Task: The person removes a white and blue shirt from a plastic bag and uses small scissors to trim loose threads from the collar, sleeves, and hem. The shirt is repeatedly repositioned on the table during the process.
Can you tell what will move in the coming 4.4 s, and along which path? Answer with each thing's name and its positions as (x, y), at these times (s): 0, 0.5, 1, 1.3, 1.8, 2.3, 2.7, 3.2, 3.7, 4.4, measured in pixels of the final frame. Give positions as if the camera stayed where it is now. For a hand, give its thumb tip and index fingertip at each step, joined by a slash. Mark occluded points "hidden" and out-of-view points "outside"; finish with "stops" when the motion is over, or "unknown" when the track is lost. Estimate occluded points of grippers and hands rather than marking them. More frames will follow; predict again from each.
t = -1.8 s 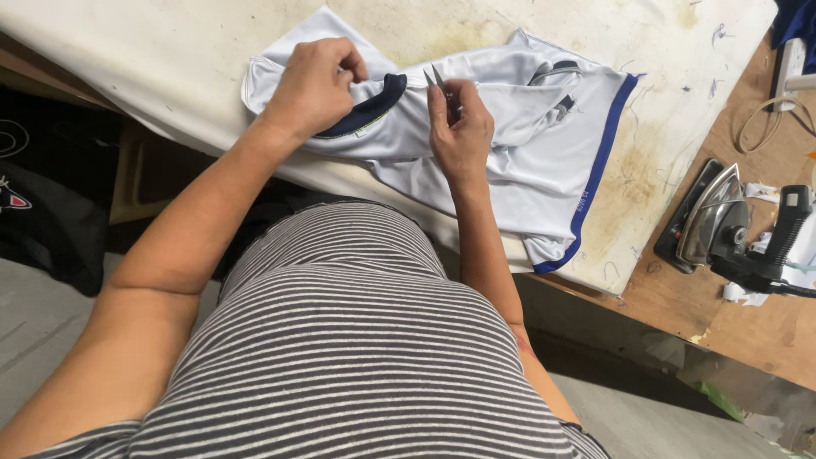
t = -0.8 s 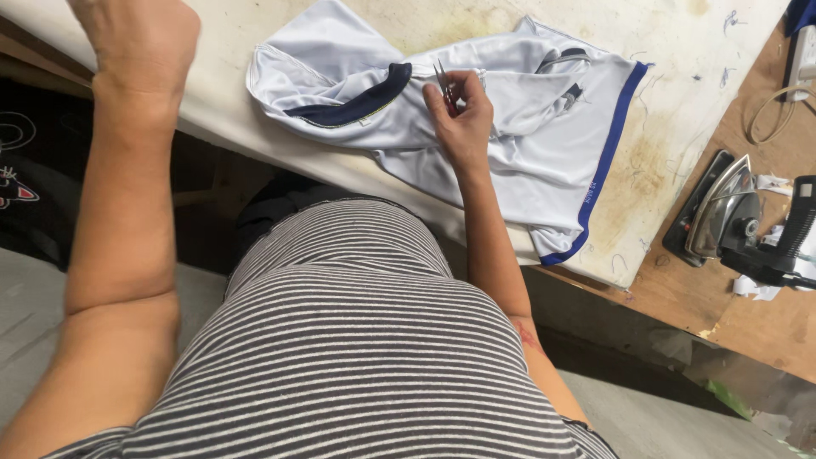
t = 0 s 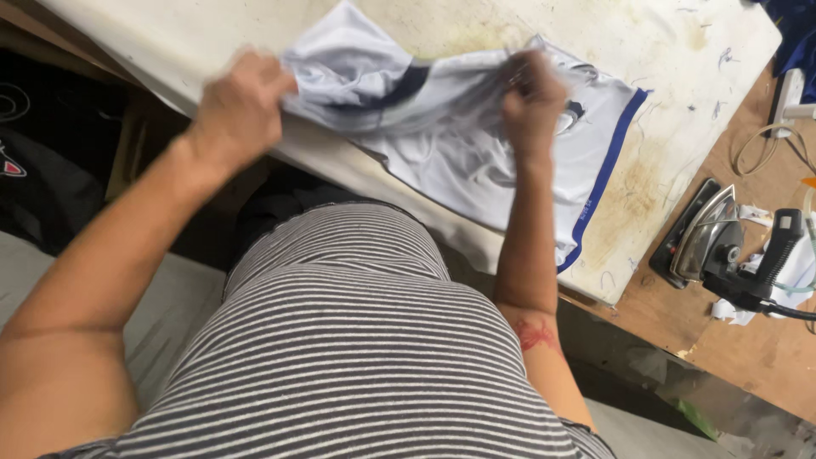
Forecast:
white and blue shirt: (465, 121) (476, 115) (470, 119) (474, 122) (470, 123) (472, 115) (470, 109) (450, 86) (452, 85) (405, 95)
small scissors (thread snips): (520, 79) (510, 155) (471, 124) (422, 177) (419, 175) (453, 154) (539, 110) (608, 92) (535, 38) (565, 26)
left hand: (273, 89)/(295, 86) (262, 48)/(281, 48) (403, 155)/(397, 150) (387, 160)/(384, 160) (388, 159)/(385, 159) (309, 95)/(319, 82) (279, 44)/(289, 42) outside (400, 45)/(397, 39) (225, 22)/outside
right hand: (521, 80)/(511, 65) (496, 146)/(495, 133) (488, 109)/(467, 101) (427, 163)/(415, 190) (426, 160)/(413, 185) (436, 151)/(439, 147) (527, 102)/(539, 103) (597, 84)/(599, 84) (529, 12)/(544, 10) (556, 24)/(572, 21)

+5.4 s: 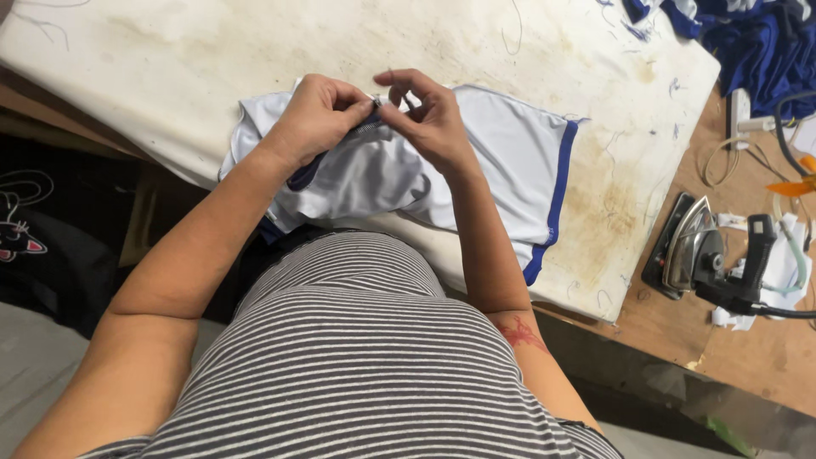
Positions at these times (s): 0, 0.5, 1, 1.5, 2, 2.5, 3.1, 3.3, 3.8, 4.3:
small scissors (thread snips): (408, 102) (420, 59) (394, 118) (369, 117) (367, 113) (384, 102) (411, 58) (402, 123) (390, 127) (398, 139)
left hand: (370, 102)/(377, 108) (364, 145)/(391, 129) (340, 145)/(370, 102) (340, 144)/(367, 100) (340, 141)/(367, 94) (346, 149)/(361, 69) (351, 155)/(378, 118) (355, 152)/(383, 108) (360, 157)/(390, 116) (358, 168)/(401, 130)
right hand: (383, 109)/(380, 86) (392, 81)/(399, 85) (395, 113)/(399, 131) (375, 113)/(374, 131) (374, 107)/(375, 129) (370, 119)/(362, 116) (417, 71)/(403, 76) (406, 118)/(406, 145) (396, 122)/(400, 149) (406, 135)/(406, 159)

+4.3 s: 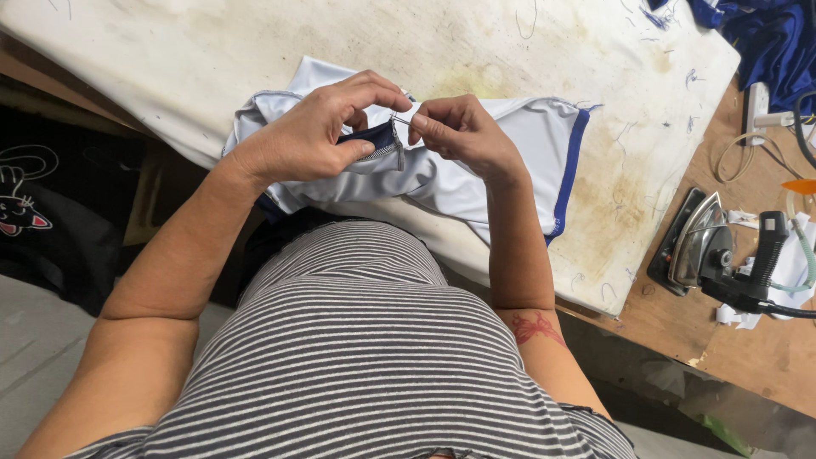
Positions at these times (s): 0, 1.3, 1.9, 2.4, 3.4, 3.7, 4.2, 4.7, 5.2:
small scissors (thread snips): (407, 122) (566, 174) (400, 82) (404, 72) (394, 98) (390, 95) (389, 97) stops
left hand: (365, 150)/(410, 112) (288, 135)/(266, 91) (336, 94)/(321, 68) (353, 109)/(324, 91) (369, 101)/(363, 96) (366, 99)/(359, 93) (371, 105)/(363, 97) stops
right hand: (415, 118)/(414, 143) (555, 167)/(568, 172) (379, 87)/(387, 84) (385, 82)/(388, 81) (395, 106)/(394, 103) (392, 107)/(391, 103) (392, 108)/(390, 105) (394, 110)/(385, 115) (392, 108)/(385, 111)

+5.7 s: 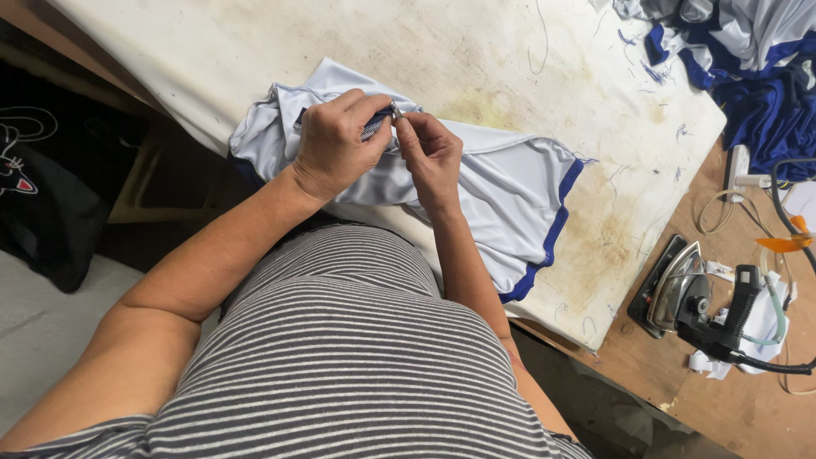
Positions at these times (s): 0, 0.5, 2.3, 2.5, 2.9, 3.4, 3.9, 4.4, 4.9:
white and blue shirt: (407, 173) (407, 171) (405, 155) (408, 154) (411, 162) (405, 162) (408, 161) (417, 167) (413, 170)
small scissors (thread snips): (399, 116) (394, 111) (526, 158) (561, 207) (526, 199) (412, 98) (403, 107) (404, 82) (413, 89)
right hand: (400, 123)/(394, 120) (396, 123)/(392, 117) (516, 141)/(520, 141) (544, 193)/(559, 201) (513, 186)/(529, 187) (400, 96)/(411, 96) (400, 112)/(400, 114) (386, 85)/(389, 71) (412, 83)/(413, 95)

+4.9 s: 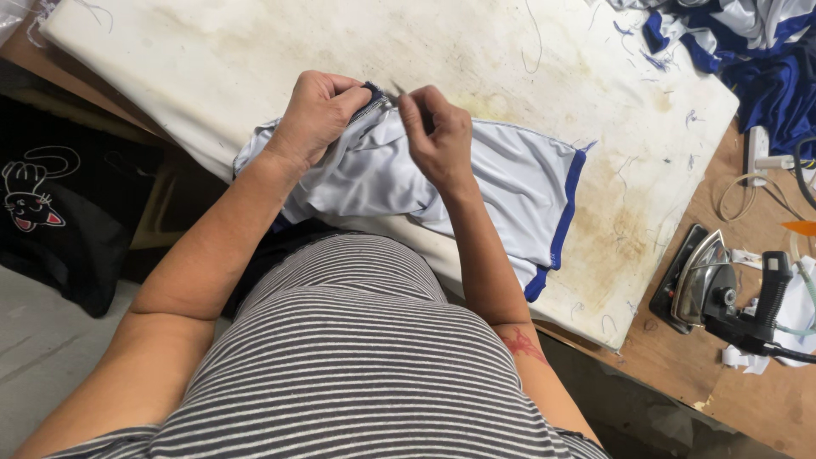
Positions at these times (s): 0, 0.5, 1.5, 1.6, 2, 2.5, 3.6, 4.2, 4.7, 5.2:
white and blue shirt: (414, 179) (412, 179) (411, 179) (412, 180) (411, 179) (410, 180) (402, 158) (434, 118) (421, 119) (438, 101)
small scissors (thread snips): (408, 99) (400, 105) (399, 107) (398, 108) (405, 106) (396, 109) (562, 248) (655, 210) (590, 244) (584, 236)
left hand: (371, 93)/(381, 106) (377, 98)/(388, 108) (378, 107)/(387, 120) (377, 109)/(387, 119) (377, 110)/(387, 120) (378, 108)/(381, 123) (282, 131)/(260, 109) (251, 36)/(226, 29) (265, 12)/(266, 24) unknown
right hand: (406, 93)/(409, 105) (392, 102)/(404, 113) (392, 107)/(404, 115) (391, 108)/(401, 115) (398, 107)/(405, 116) (394, 108)/(404, 119) (543, 234)/(562, 246) (633, 193)/(651, 197) (579, 228)/(582, 237) (576, 214)/(578, 220)

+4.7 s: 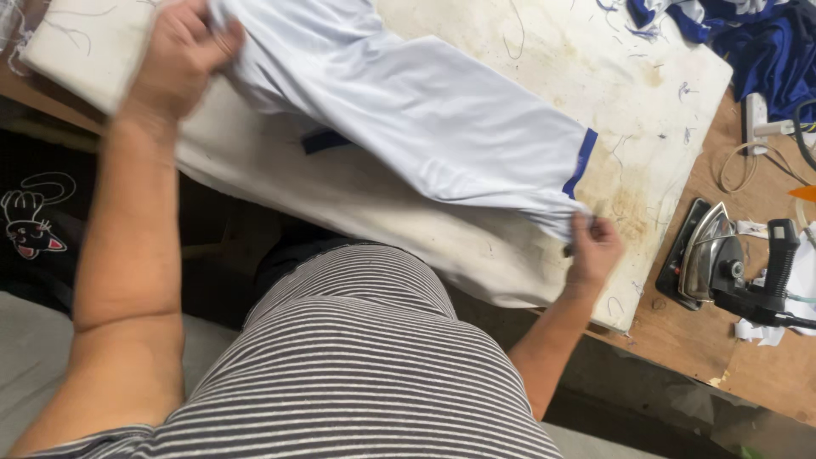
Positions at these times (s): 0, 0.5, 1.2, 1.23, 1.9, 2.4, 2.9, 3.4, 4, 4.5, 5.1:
white and blue shirt: (408, 115) (426, 95) (420, 99) (418, 100) (402, 103) (397, 107) (401, 108) (400, 108) (409, 111) stops
small scissors (thread snips): (590, 227) (584, 220) (491, 165) (469, 160) (416, 111) (436, 127) (381, 161) (380, 162) (418, 145) (413, 140) (419, 148)
right hand: (578, 212)/(582, 221) (574, 198)/(577, 204) (478, 164)/(484, 151) (456, 166)/(466, 142) (399, 127)/(404, 135) (420, 120)/(420, 120) (384, 166)/(381, 181) (383, 163)/(381, 183) (389, 153)/(390, 151) (394, 146)/(395, 145) (435, 134)/(413, 156)

